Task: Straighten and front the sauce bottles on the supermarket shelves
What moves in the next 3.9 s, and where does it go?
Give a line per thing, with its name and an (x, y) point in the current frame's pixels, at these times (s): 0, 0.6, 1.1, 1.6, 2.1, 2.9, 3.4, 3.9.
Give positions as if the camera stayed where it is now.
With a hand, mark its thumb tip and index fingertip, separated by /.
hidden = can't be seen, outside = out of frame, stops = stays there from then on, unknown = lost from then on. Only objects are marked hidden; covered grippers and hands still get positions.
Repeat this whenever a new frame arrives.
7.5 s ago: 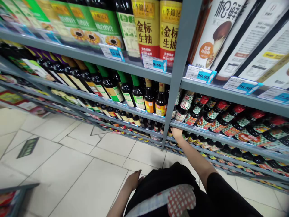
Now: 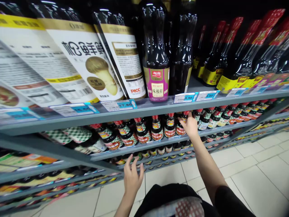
small red-capped sauce bottle with cream label: (205, 119) (205, 119) (205, 119) (205, 119) (214, 117) (215, 118) (219, 117) (219, 117)
left hand: (141, 164)/(138, 158) (141, 157)/(140, 152) (164, 151)/(165, 147) (182, 150)/(181, 145) (177, 152)/(174, 148) (179, 154)/(176, 150) (179, 155)/(176, 151) (182, 154)/(180, 150)
right hand: (180, 117)/(187, 113) (198, 116)/(202, 116) (197, 117)/(198, 112) (205, 116)/(208, 108) (209, 110)/(212, 110) (210, 114)/(210, 110) (229, 108)/(234, 106) (222, 113)/(220, 108)

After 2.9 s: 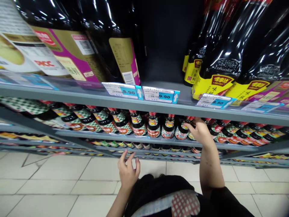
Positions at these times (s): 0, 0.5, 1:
right hand: (186, 123)/(189, 118) (209, 122)/(218, 121) (202, 126)/(205, 119)

